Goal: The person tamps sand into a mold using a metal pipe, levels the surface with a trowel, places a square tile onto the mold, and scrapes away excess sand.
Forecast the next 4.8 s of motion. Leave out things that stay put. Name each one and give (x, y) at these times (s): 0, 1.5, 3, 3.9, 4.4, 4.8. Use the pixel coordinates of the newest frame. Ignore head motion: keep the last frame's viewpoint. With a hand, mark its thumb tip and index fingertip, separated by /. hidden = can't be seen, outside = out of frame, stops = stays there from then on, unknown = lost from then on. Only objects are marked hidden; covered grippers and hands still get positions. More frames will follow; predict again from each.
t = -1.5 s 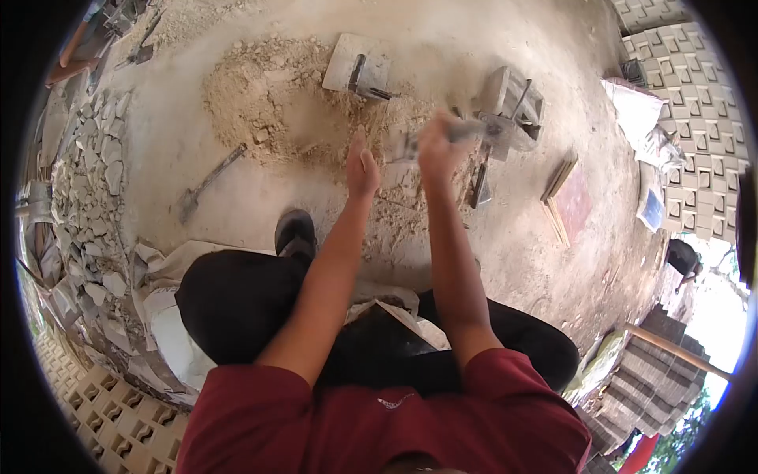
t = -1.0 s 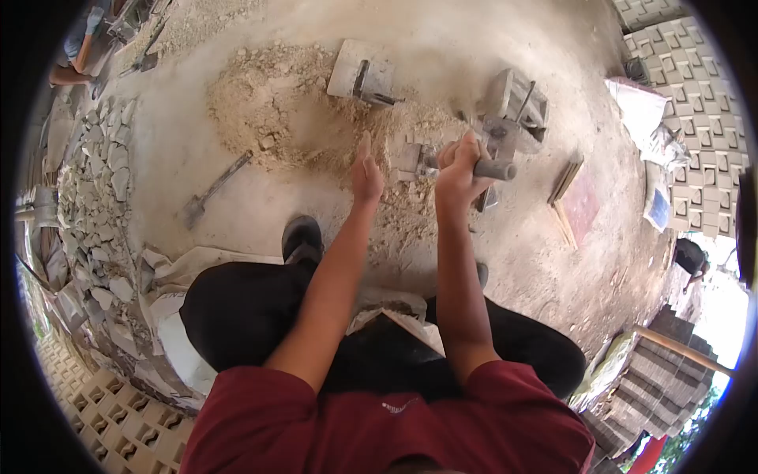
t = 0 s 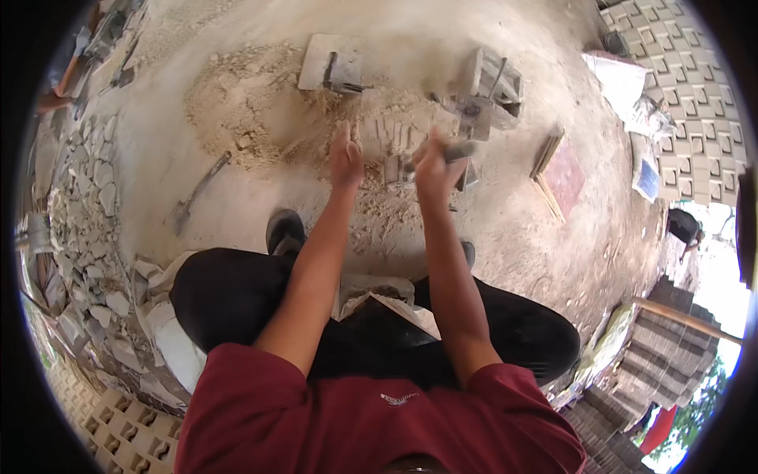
metal pipe tamper with block head: (426, 161) (446, 101) (588, 230) (410, 99) (299, 124) (305, 144)
left hand: (351, 138)/(347, 118) (361, 137)/(349, 118) (404, 113)/(392, 89) (263, 114)/(245, 108) (258, 86)/(238, 71) (255, 98)/(244, 89)
right hand: (434, 129)/(425, 154) (437, 71)/(432, 89) (612, 194)/(607, 221) (424, 49)/(423, 90) (300, 95)/(300, 122) (300, 120)/(304, 144)

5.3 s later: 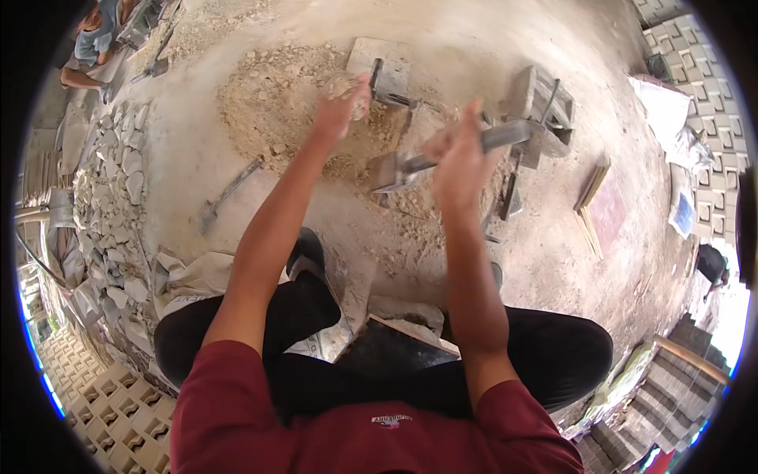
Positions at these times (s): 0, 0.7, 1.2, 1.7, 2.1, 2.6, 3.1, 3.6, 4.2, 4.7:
metal pipe tamper with block head: (444, 154) (557, 200) (506, 147) (488, 127) (519, 162) (521, 190) (473, 194) (471, 192) (409, 175) (478, 140)
left hand: (372, 79)/(369, 81) (442, 139)/(438, 118) (435, 139)/(439, 122) (416, 140)/(424, 126) (432, 135)/(434, 117) (442, 149)/(443, 126) (383, 136)/(381, 139) (370, 138)/(378, 127) (343, 148)/(363, 131) (380, 131)/(387, 161)
right hand: (490, 96)/(472, 135) (584, 175)/(557, 196) (516, 117)/(503, 148) (495, 95)/(489, 121) (529, 128)/(516, 154) (533, 166)/(519, 192) (480, 167)/(468, 194) (469, 161)/(460, 191) (407, 146)/(405, 177) (480, 105)/(468, 137)

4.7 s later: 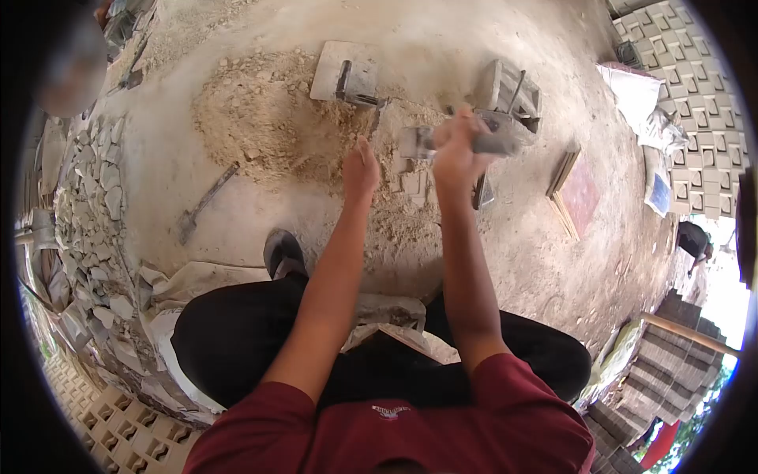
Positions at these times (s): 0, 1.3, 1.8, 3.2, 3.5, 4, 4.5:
metal pipe tamper with block head: (456, 142) (464, 112) (482, 120) (399, 105) (401, 120) (406, 159) (442, 181)
left hand: (359, 136)/(366, 166) (380, 143)/(364, 135) (392, 143)/(367, 133) (361, 145)/(364, 135) (345, 139)/(356, 131) (336, 149)/(360, 134) (373, 141)/(374, 130)
right hand: (458, 109)/(447, 139) (460, 83)/(457, 104) (487, 89)/(482, 107) (397, 66)/(395, 90) (380, 101)/(385, 125) (383, 130)/(383, 158) (445, 145)/(431, 168)

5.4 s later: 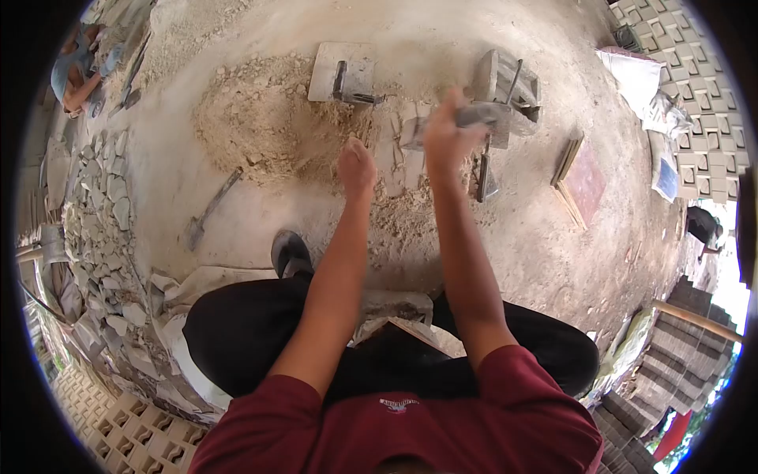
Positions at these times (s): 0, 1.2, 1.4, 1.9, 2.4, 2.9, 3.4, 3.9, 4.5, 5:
metal pipe tamper with block head: (448, 124) (480, 103) (500, 118) (507, 145) (500, 178) (489, 191) (503, 157) (491, 144) (481, 137) (465, 131)
left hand: (353, 138)/(361, 155) (365, 141)/(356, 143) stops
right hand: (448, 93)/(437, 121) (493, 69)/(484, 84) (514, 81)/(500, 99) (513, 115)/(499, 139) (509, 148)/(498, 172) (503, 161)/(487, 187) (513, 129)/(501, 145) (496, 116)/(489, 136) (487, 110)/(476, 129) (472, 100)/(467, 116)

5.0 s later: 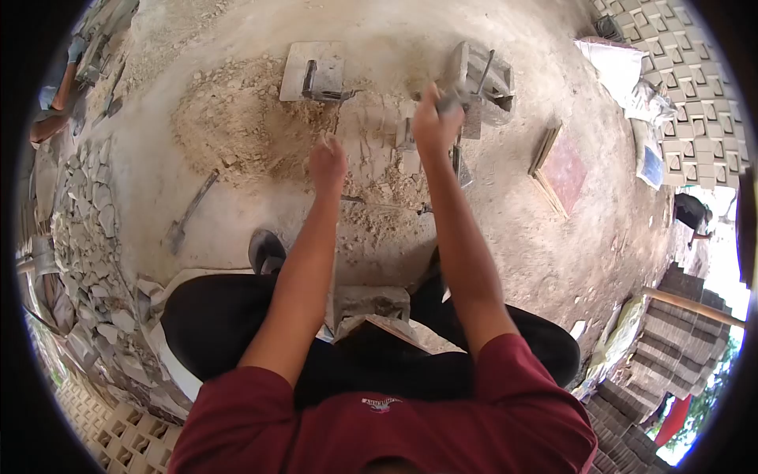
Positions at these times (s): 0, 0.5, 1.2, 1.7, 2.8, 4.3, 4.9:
metal pipe tamper with block head: (426, 120) (426, 153) (429, 113) (400, 76) (383, 102) (436, 117) (383, 95)
left hand: (333, 136)/(320, 137) (333, 134)/(325, 135) (333, 137)/(325, 136) (337, 140)/(340, 149) (327, 140)/(333, 152) (435, 137)/(430, 131) (396, 97)/(391, 114)
right hand: (433, 88)/(429, 105) (424, 127)/(418, 146) (436, 78)/(428, 86) (392, 43)/(394, 61) (378, 72)/(380, 95) (445, 81)/(441, 104) (455, 152)/(461, 157)

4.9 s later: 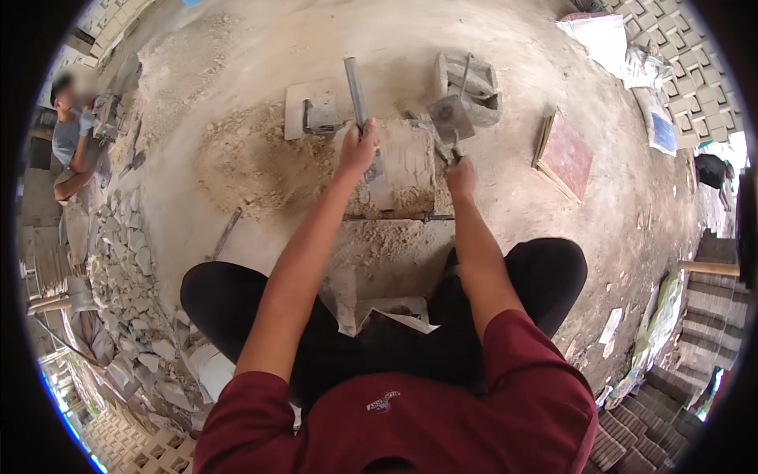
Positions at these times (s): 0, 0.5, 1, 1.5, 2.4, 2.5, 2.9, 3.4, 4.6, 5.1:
metal pipe tamper with block head: (361, 121) (220, 131) (189, 207) (208, 178) (301, 92) (297, 93) (309, 112) (267, 99) (297, 101) (312, 101)
square-bladed metal trowel: (452, 126) (307, 108) (268, 174) (288, 159) (391, 156) (399, 157) (388, 164) (375, 173) (374, 183) (413, 171)
left hand: (372, 121)/(373, 137) (224, 126)/(238, 142) (191, 201)/(199, 207) (207, 163)/(223, 169) (306, 80)/(311, 96) (303, 81)/(312, 98) (318, 102)/(326, 117) (270, 79)/(282, 92) (303, 86)/(314, 99) (314, 86)/(322, 100)
right hand: (450, 159)/(458, 163) (303, 145)/(304, 137) (257, 189)/(266, 187) (299, 185)/(306, 180) (406, 195)/(409, 193) (412, 187)/(414, 188) (421, 185)/(427, 172) (387, 212)/(395, 205) (386, 210)/(393, 199) (415, 204)/(423, 204)

